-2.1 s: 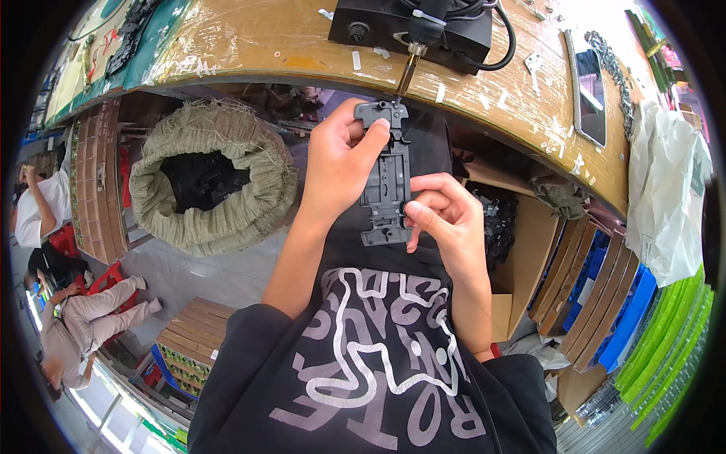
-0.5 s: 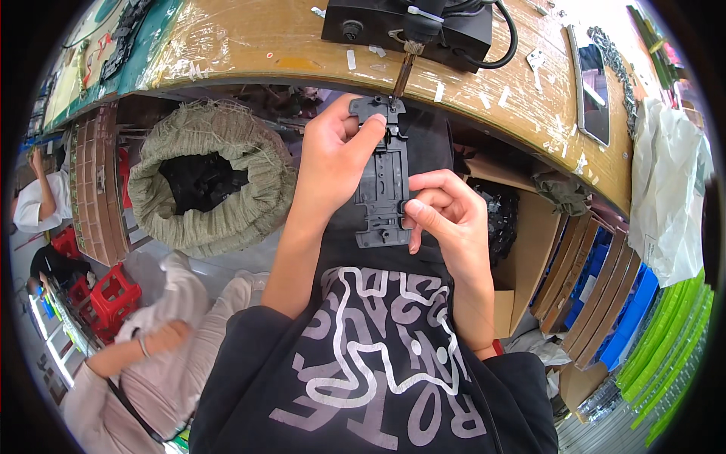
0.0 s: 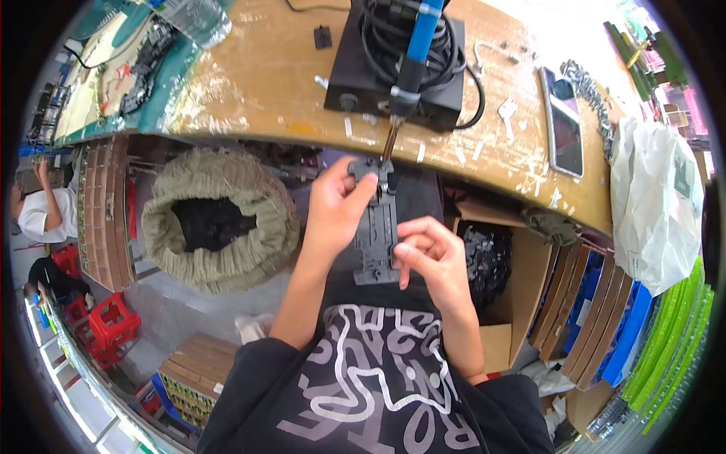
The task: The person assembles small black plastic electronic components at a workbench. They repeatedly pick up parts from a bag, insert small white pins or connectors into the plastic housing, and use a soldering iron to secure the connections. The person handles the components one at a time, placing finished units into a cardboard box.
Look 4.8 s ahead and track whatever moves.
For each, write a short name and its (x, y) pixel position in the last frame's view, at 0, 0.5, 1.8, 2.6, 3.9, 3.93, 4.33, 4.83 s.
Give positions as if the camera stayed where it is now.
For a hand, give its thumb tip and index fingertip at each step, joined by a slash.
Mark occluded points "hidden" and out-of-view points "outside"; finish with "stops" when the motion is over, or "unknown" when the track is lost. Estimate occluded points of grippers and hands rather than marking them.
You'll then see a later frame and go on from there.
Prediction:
black plastic toy car chassis: (374, 224) (372, 227) (375, 242) hidden hidden hidden hidden hidden
left hand: (374, 179)/(378, 170) (371, 181)/(370, 181) (375, 204)/(381, 201) (234, 222)/(225, 223) (246, 241)/(246, 234) (244, 243)/(247, 238) (229, 244)/(227, 236) (196, 226)/(188, 221)
right hand: (399, 249)/(398, 234) (395, 252)/(394, 239) (394, 256)/(394, 248) (577, 235)/(580, 231) (595, 145)/(597, 139) (594, 149)/(596, 144) (570, 198)/(581, 191) (516, 231)/(530, 228)

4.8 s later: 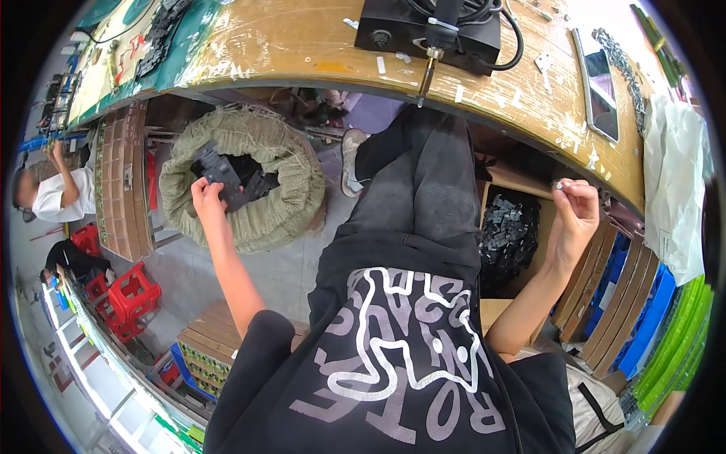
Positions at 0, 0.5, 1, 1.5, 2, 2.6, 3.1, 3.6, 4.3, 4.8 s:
black plastic toy car chassis: (221, 178) (383, 220) (395, 199) (386, 199) (388, 211) (386, 217) (386, 211) (385, 213) (398, 235) (408, 178)
small silvery-white pin: (559, 185) (476, 198) (451, 213) (451, 205) (453, 208) (451, 211) (451, 215) (452, 212) hidden hidden
left hand: (216, 181)/(209, 176) (352, 185)/(428, 200) (409, 192)/(412, 160) (394, 197)/(403, 172) (411, 212)/(411, 192) (409, 221)/(410, 203) (407, 213)/(408, 197) (407, 214)/(409, 197) (411, 184)/(435, 204) (415, 137)/(409, 132)
right hand: (554, 192)/(569, 189) (483, 203)/(490, 197) (459, 221)/(475, 194) (454, 216)/(471, 196) (456, 215)/(472, 197) (457, 218)/(469, 196) (457, 222)/(469, 201) (457, 220)/(471, 200) (455, 198)/(453, 188) (426, 199)/(428, 176)

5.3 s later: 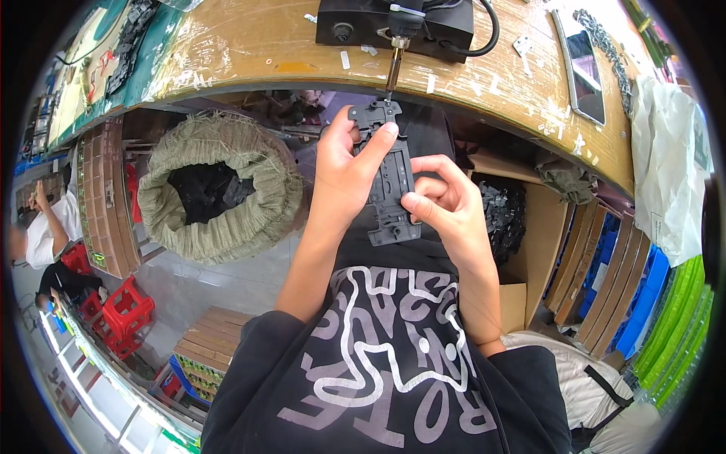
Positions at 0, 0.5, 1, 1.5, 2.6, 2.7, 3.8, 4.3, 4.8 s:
left hand: (391, 128)/(385, 118) (405, 137)/(386, 116) (407, 134)/(385, 117) (405, 130)/(387, 107) (406, 125)/(385, 111) (406, 125)/(385, 109) (237, 188)/(218, 178) (241, 195)/(233, 193) (219, 186)/(213, 187)
right hand: (404, 199)/(410, 171) (402, 196)/(406, 168) (401, 191)/(404, 165) (402, 186)/(404, 161) (401, 183)/(403, 160) (402, 182)/(404, 158) (567, 209)/(570, 208) (620, 90)/(624, 78) (612, 78)/(610, 71)

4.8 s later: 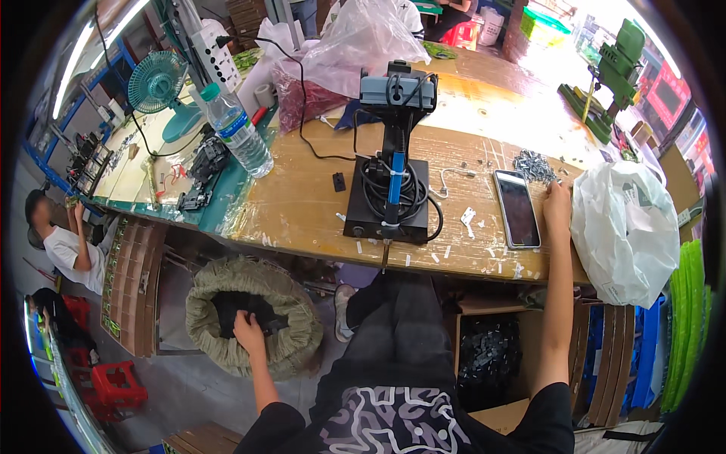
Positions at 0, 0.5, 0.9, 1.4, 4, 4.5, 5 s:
black plastic toy car chassis: hidden (249, 315) (280, 333) (403, 330) (411, 345) stops
small silvery-white pin: hidden hidden hidden (468, 284) (422, 330) stops
left hand: (252, 317)/(248, 316) (248, 319)/(245, 318) (310, 329)/(311, 314) (410, 332)/(406, 321) unknown
right hand: (553, 196)/(551, 191) (553, 197)/(553, 190) (555, 200)/(555, 198) (469, 292)/(476, 283) (426, 333)/(430, 330) (428, 327)/(431, 324) (427, 326)/(431, 324)

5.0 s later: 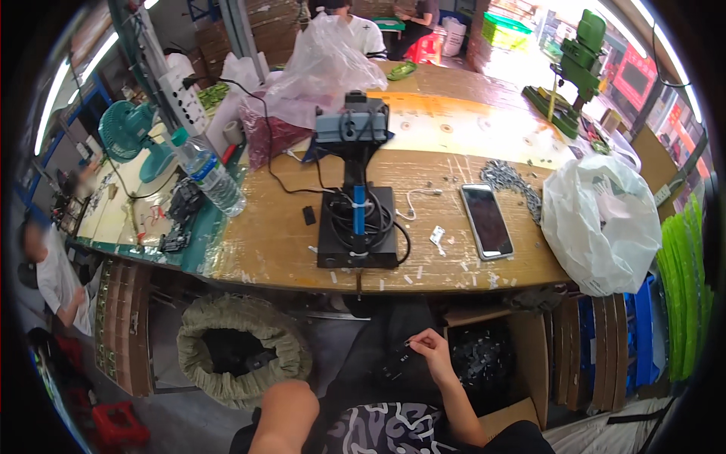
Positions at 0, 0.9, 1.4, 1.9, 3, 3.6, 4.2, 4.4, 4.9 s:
black plastic toy car chassis: (396, 363) (386, 346) (385, 347) (375, 349) (364, 340) stops
small silvery-white pin: (407, 343) (394, 327) (394, 331) (391, 327) hidden hidden hidden hidden hidden
right hand: (411, 344)/(415, 341) (403, 325)/(403, 320) (402, 329)/(404, 324) (399, 326)/(398, 316) (376, 338)/(373, 325) stops

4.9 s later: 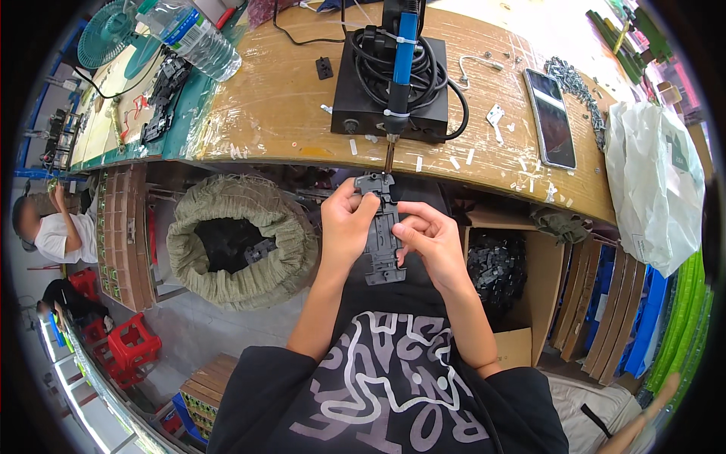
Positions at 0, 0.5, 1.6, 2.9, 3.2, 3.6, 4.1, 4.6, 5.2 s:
black plastic toy car chassis: hidden hidden hidden hidden (244, 244) (226, 247) (315, 256) (399, 241) (402, 275)
small silvery-white pin: hidden hidden hidden hidden hidden (599, 114) (475, 214) (406, 275) (420, 264)
left hand: (373, 195)/(377, 189) (377, 193)/(379, 190) (236, 221)/(240, 226) (242, 244)/(239, 233) (230, 248)/(229, 235) (207, 252)/(207, 242) (286, 218)/(275, 201) (399, 236)/(387, 209) (415, 289)/(406, 273)

